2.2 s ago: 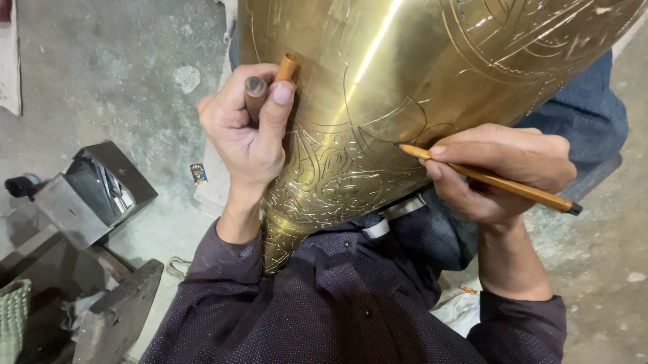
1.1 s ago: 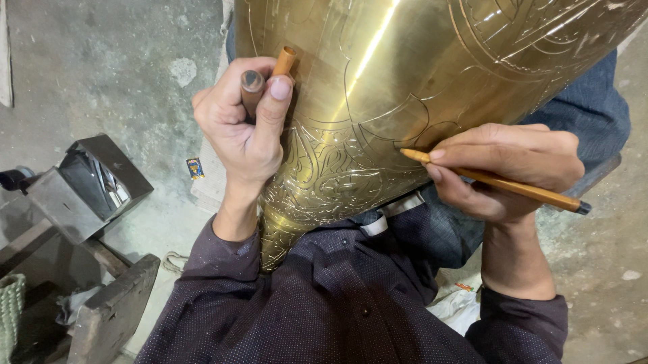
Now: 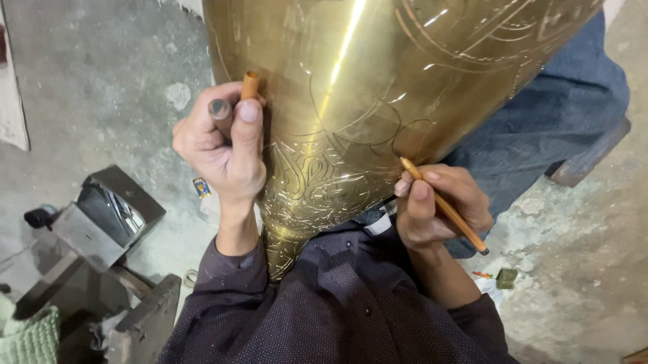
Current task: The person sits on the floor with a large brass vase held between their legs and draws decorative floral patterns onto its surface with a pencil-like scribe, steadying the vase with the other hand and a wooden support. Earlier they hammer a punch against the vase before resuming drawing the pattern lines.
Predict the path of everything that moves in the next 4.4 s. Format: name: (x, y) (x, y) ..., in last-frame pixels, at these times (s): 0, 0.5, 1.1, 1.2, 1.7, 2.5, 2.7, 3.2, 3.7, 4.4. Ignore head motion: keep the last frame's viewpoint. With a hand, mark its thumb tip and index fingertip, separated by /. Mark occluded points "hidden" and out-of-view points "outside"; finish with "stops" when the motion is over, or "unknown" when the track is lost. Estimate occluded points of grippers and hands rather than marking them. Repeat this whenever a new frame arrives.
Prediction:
large engraved brass vase: (359, 93) (361, 93) (362, 92) (362, 92) (355, 86) (351, 87) (351, 87) (351, 87) (356, 84) (373, 74)
orange marker pen: (442, 204) (441, 204) (436, 206) (436, 207) (465, 184) (458, 186) (458, 188) (455, 189) (460, 192) (507, 130)
left hand: (248, 96)/(252, 96) (249, 94)/(254, 96) (250, 96)/(255, 96) (250, 95)/(255, 97) (243, 97)/(248, 95) (237, 100)/(243, 98) (238, 100)/(243, 97) (240, 99)/(245, 96) (243, 99)/(249, 97) (261, 94)/(261, 97)
right hand: (423, 182)/(427, 173) (421, 178)/(426, 170) (416, 181)/(420, 174) (414, 182)/(419, 174) (448, 163)/(454, 153) (442, 158)/(446, 152) (441, 160)/(444, 154) (436, 159)/(441, 154) (438, 165)/(446, 155) (432, 107)/(442, 98)

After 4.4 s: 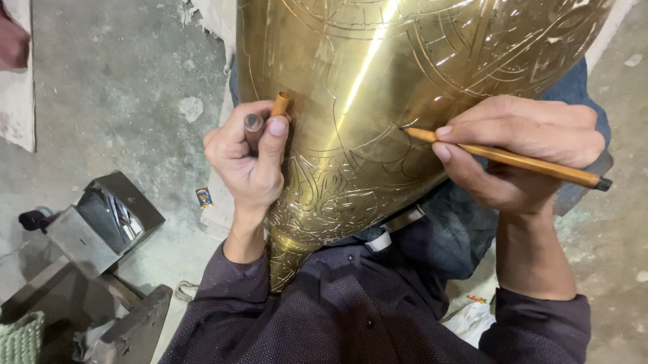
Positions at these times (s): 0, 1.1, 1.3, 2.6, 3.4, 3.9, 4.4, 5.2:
orange marker pen: (504, 158) (512, 159) (514, 159) (478, 185) (470, 196) (475, 188) (468, 194) (470, 195)
right hand: (437, 134)/(447, 126) (434, 143)/(446, 137) (435, 143)/(446, 137) (457, 154)/(464, 149) (444, 168)/(452, 161) (451, 157)/(458, 151) (438, 164)/(447, 159) (439, 167)/(448, 161)

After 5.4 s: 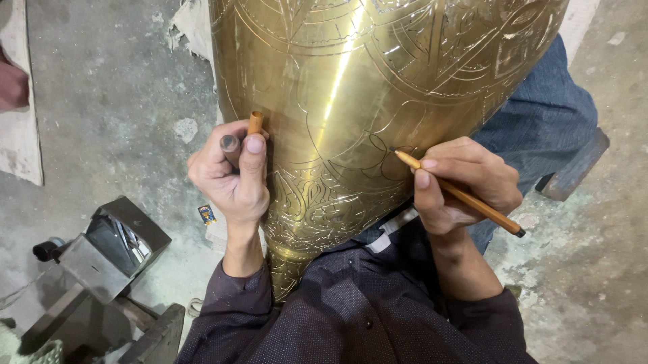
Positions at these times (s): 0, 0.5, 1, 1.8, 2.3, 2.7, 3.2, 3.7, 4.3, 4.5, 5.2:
orange marker pen: (459, 192) (463, 179) (459, 190) (460, 189) (461, 187) (461, 183) (463, 178) (465, 186) (449, 186) (448, 184) (451, 180)
right hand: (426, 167)/(435, 159) (440, 150)/(446, 143) (427, 166)/(436, 158) (429, 163)/(436, 157) (431, 160)/(438, 154) (434, 155)/(440, 151) (439, 147)/(445, 143) (437, 157)/(442, 149) (416, 160)/(425, 151) (415, 157)/(423, 150) (421, 153)/(429, 146)

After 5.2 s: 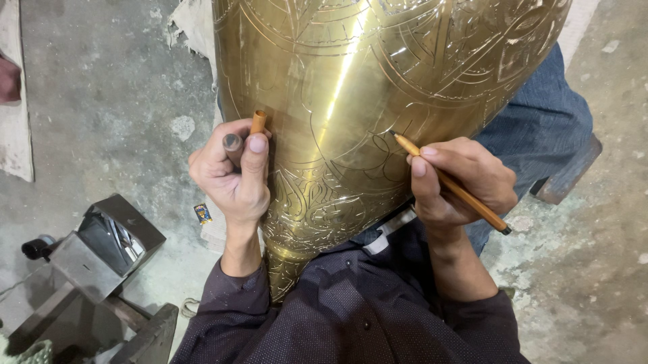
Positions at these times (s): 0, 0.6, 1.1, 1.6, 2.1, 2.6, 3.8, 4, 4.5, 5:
right hand: (422, 155)/(429, 148) (427, 153)/(434, 147) (429, 152)/(436, 145) (432, 156)/(438, 150) (435, 147)/(442, 140) stops

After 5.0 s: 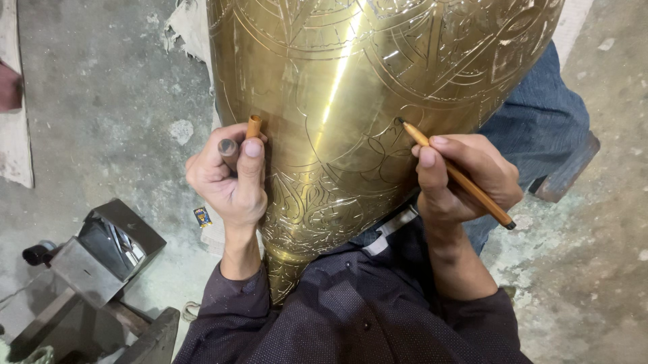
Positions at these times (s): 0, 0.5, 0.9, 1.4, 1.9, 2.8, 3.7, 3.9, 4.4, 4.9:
orange marker pen: (457, 174) (458, 178) (457, 190) (455, 187) (457, 193) (456, 190) (455, 191) (456, 190) (452, 190) (457, 182)
right hand: (433, 145)/(438, 140) (433, 148)/(439, 144) (437, 160)/(441, 154) (430, 159)/(437, 152) (430, 167)/(436, 160) (434, 161)/(440, 156) (435, 163)/(438, 157) (434, 161)/(439, 156) (427, 162)/(433, 157) (438, 156)/(443, 148)

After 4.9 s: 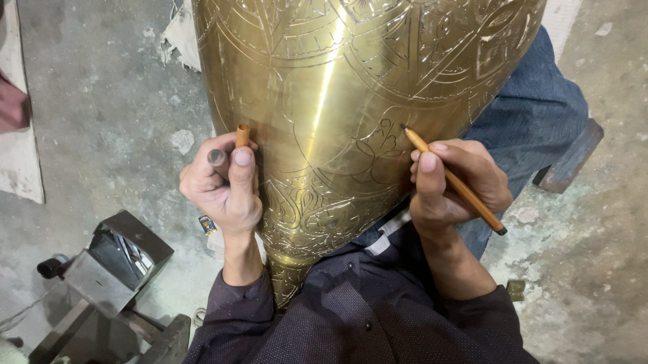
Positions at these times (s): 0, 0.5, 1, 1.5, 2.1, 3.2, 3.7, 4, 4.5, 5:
right hand: (433, 153)/(437, 146) (425, 156)/(430, 150) (431, 151)/(437, 144) (432, 154)/(437, 149) (427, 156)/(433, 149) (422, 140)/(427, 135) (431, 142)/(438, 133) (434, 141)/(441, 133) (437, 143)/(443, 137) (439, 146)/(443, 141)

